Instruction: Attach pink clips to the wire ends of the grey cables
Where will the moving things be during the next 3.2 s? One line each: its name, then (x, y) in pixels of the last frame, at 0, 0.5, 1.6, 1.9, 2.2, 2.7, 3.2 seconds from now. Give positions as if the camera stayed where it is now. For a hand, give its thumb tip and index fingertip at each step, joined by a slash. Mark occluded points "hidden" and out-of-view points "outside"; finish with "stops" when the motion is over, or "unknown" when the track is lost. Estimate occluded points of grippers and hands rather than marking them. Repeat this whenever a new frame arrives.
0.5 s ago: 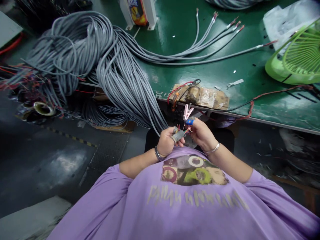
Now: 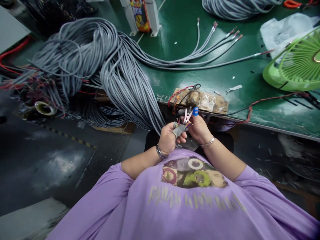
left hand: (185, 125)/(182, 131) (186, 127)/(183, 134) (189, 135)/(186, 139) (187, 135)/(184, 141) (180, 130)/(181, 135) (182, 131)/(182, 136) (180, 128)/(180, 133)
right hand: (196, 107)/(185, 117) (199, 106)/(185, 117) (185, 131)/(187, 131) (184, 130)/(182, 129) (189, 125)/(186, 128) (183, 128)/(186, 131) (183, 131)/(185, 131)

